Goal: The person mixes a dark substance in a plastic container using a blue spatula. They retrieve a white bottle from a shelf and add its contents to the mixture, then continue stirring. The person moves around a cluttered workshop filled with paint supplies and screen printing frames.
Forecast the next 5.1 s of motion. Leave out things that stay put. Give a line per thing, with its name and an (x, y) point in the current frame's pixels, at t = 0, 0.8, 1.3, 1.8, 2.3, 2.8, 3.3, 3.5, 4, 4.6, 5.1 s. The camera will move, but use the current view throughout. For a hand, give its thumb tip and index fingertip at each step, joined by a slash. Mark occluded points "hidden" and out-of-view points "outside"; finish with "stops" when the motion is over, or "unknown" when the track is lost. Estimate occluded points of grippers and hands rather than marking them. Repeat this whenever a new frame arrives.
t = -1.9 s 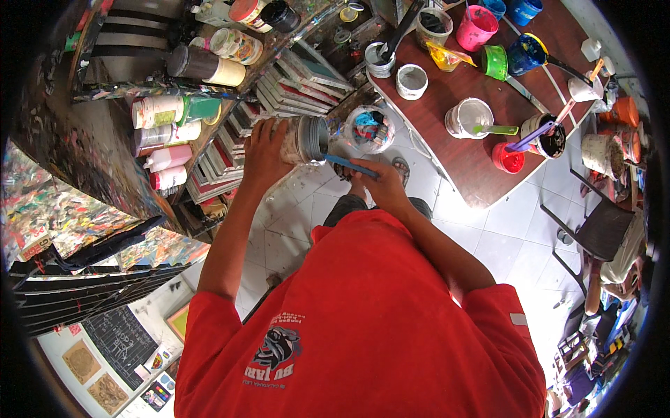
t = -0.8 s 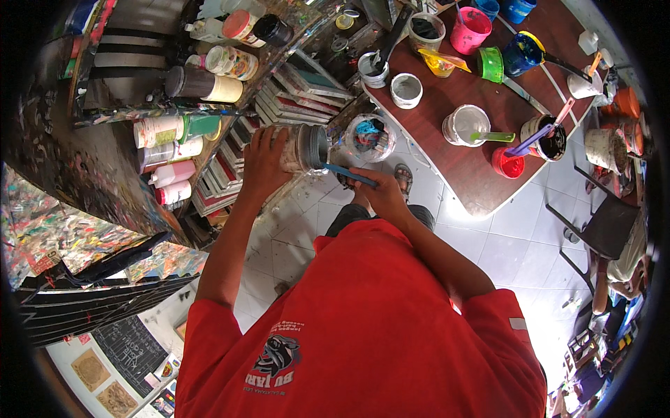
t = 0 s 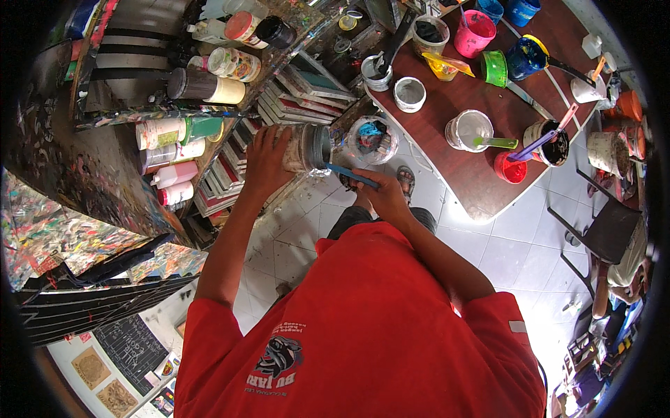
plastic jar of dark ink: (300, 147) (302, 140) (303, 138) (304, 139) (304, 139) (306, 139) (306, 139) (306, 139) (306, 135) (311, 133) (316, 146)
blue spatula: (347, 172) (348, 167) (349, 165) (350, 166) (349, 166) (351, 166) (352, 167) (352, 167) (349, 164) (349, 161) (333, 172)
left hand: (292, 170)/(289, 129) (294, 162)/(290, 121) (294, 160)/(293, 118) (295, 161)/(294, 119) (295, 162)/(295, 119) (296, 163)/(296, 119) (297, 163)/(298, 119) (297, 163)/(298, 119) (296, 160)/(296, 115) (298, 156)/(292, 112) (320, 171)/(287, 131)
right hand: (357, 185)/(353, 173) (362, 180)/(356, 168) (362, 180)/(357, 167) (364, 180)/(357, 167) (363, 181)/(358, 168) (364, 181)/(359, 168) (366, 181)/(360, 168) (365, 181)/(359, 167) (362, 178)/(357, 166) (358, 175)/(355, 162) (352, 192)/(336, 173)

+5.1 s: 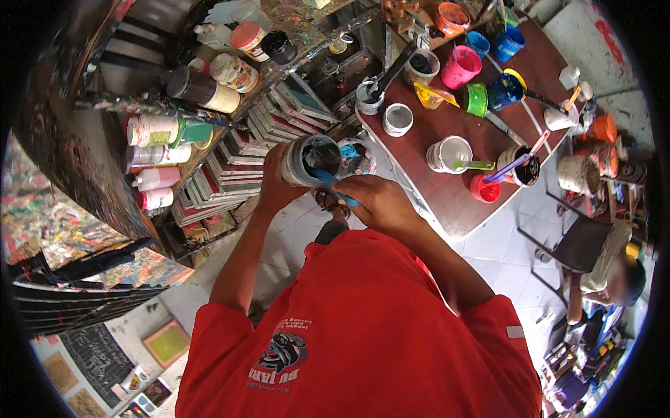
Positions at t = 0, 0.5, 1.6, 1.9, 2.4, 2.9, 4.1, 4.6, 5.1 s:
plastic jar of dark ink: (310, 161) (309, 170) (300, 199) (309, 202) (290, 198) (260, 177) (256, 145) (243, 148) (239, 169)
blue spatula: (333, 184) (306, 200) (233, 230) (271, 232) (242, 206) (174, 184) (231, 112) (249, 104) (232, 128)
left hand: (312, 185)/(285, 144) (323, 197)/(283, 153) (315, 217)/(271, 176) (321, 222)/(283, 185) (316, 220)/(269, 177) (283, 208)/(244, 162) (274, 172)/(237, 134) (267, 172)/(230, 140) (264, 182)/(229, 164)
right hand: (349, 204)/(336, 185) (329, 218)/(313, 195) (197, 247)/(243, 228) (233, 180)/(282, 204) (202, 217)/(248, 213) (139, 181)/(192, 180) (214, 61)/(237, 90) unknown

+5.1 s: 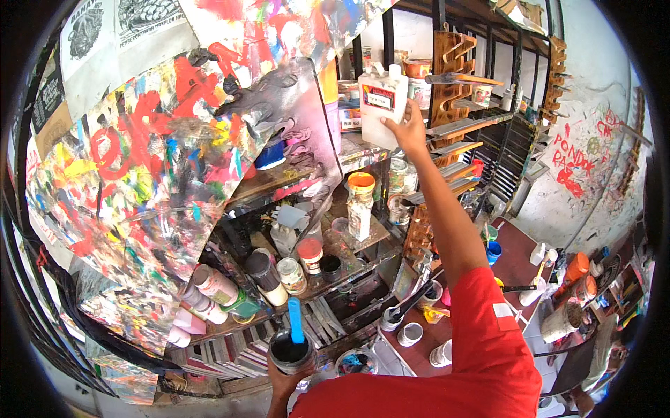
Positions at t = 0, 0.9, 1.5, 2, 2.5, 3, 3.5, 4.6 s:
plastic jar of dark ink: (292, 352) (298, 343) (303, 352) (335, 387) (358, 392) (354, 394) (358, 391) (364, 389)
blue spatula: (295, 321) (298, 306) (304, 310) (333, 345) (368, 353) (364, 357) (367, 356) (372, 354)
white rectangular plastic bottle: (382, 108) (407, 312) (449, 392) (459, 384) stops
small white bottle cap: (395, 70) (422, 320) (450, 408) (468, 389) (478, 388) (478, 386) hidden hidden
left hand: (312, 367)/(284, 346) (310, 367)/(289, 340) (306, 373)/(292, 345) (347, 410)/(325, 381) (370, 413)/(347, 384) (368, 416)/(344, 384) (370, 413)/(349, 384) (377, 412)/(355, 381)
right hand: (382, 120)/(403, 101) (400, 335)/(428, 311) (436, 406)/(459, 400) (451, 395)/(471, 387) (475, 386)/(479, 382) (473, 385)/(480, 383) (474, 384)/(475, 384) (474, 385)/(474, 381)

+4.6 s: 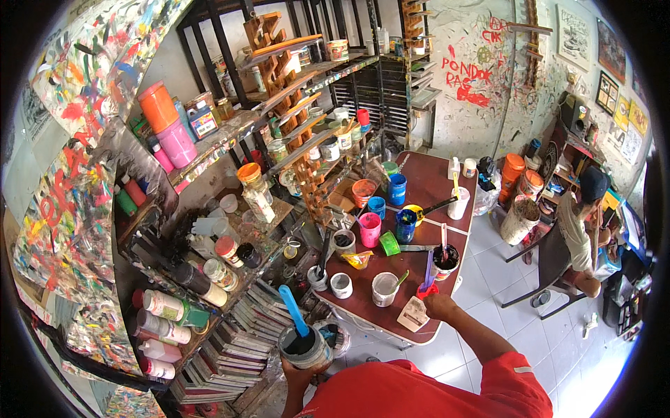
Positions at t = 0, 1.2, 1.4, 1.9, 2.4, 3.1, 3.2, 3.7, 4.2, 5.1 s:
plastic jar of dark ink: (305, 347) (305, 350) (303, 351) (304, 350) (305, 349) (301, 353) (301, 354) (292, 358) (287, 357) (309, 343)
blue spatula: (294, 311) (297, 314) (294, 315) (294, 315) (297, 314) (290, 317) (289, 319) (269, 321) (262, 318) (297, 302)
left hand: (327, 365)/(295, 342) (326, 367)/(297, 348) (324, 367)/(294, 348) (325, 367)/(297, 348) (327, 367)/(298, 348) (323, 370)/(293, 350) (321, 371)/(292, 351) (310, 374)/(283, 353) (304, 377)/(277, 356) (323, 363)/(300, 340)
right hand: (430, 311)/(430, 307) (434, 309)/(433, 302) (432, 311)/(432, 305) (434, 310)/(432, 304) (435, 308)/(432, 304) (445, 296)/(446, 294) (450, 300)/(451, 299) (446, 312)/(445, 311) (431, 317)/(431, 312) (412, 329)/(428, 314)

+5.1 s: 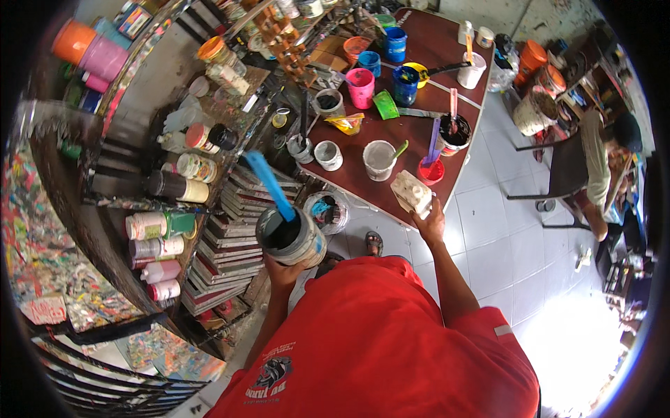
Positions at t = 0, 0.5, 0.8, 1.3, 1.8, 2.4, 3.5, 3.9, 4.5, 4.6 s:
plastic jar of dark ink: (290, 236) (305, 212) (310, 196) (307, 192) (304, 191) (304, 202) (262, 251) (262, 254) (265, 256) (269, 254)
blue spatula: (271, 187) (301, 155) (304, 137) (295, 132) (291, 129) (290, 139) (218, 208) (221, 211) (228, 215) (232, 212)
white rectangular plastic bottle: (411, 193) (383, 130) (352, 106) (337, 99) (337, 116) (344, 135) (409, 196) stops
left hand: (307, 260)/(280, 232) (325, 238)/(284, 209) (332, 226)/(285, 197) (332, 218)/(286, 192) (330, 217)/(281, 192) (328, 228)/(281, 203) (278, 270)/(247, 255) (281, 272)/(250, 256) (283, 274)/(257, 258) (286, 272)/(257, 255)
right hand: (412, 212)/(430, 197) (409, 151)/(415, 121) (393, 120)/(381, 91) (386, 110)/(362, 90) (383, 128)/(369, 101) (385, 154)/(395, 118) (407, 216)/(424, 197) (433, 204)/(435, 193) (447, 196)/(444, 197) (445, 196)/(443, 196)

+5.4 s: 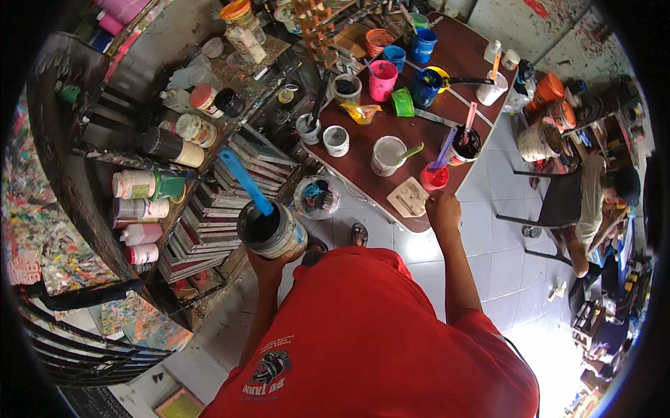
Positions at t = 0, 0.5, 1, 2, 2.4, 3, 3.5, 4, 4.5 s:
plastic jar of dark ink: (271, 231) (279, 227) (307, 228) (295, 229) (287, 228) (282, 246) (222, 295) (214, 347) (212, 368)
blue spatula: (246, 182) (266, 178) (298, 193) (285, 238) (257, 228) (224, 262) (161, 328) (178, 387) (173, 400)
left hand: (293, 251)/(258, 224) (304, 251)/(269, 222) (324, 254)/(285, 214) (308, 258)/(266, 216) (309, 256)/(264, 213) (302, 263)/(256, 234) (249, 309)/(206, 296) (236, 349)/(209, 356) (222, 364)/(215, 379)
right hand: (430, 199)/(433, 200) (435, 198)/(438, 193) (297, 177)/(292, 154) (289, 200)/(314, 223) (252, 226)/(278, 226) (214, 266)/(251, 258) (155, 336)/(169, 326) (160, 388)/(171, 376) (156, 399)/(166, 393)

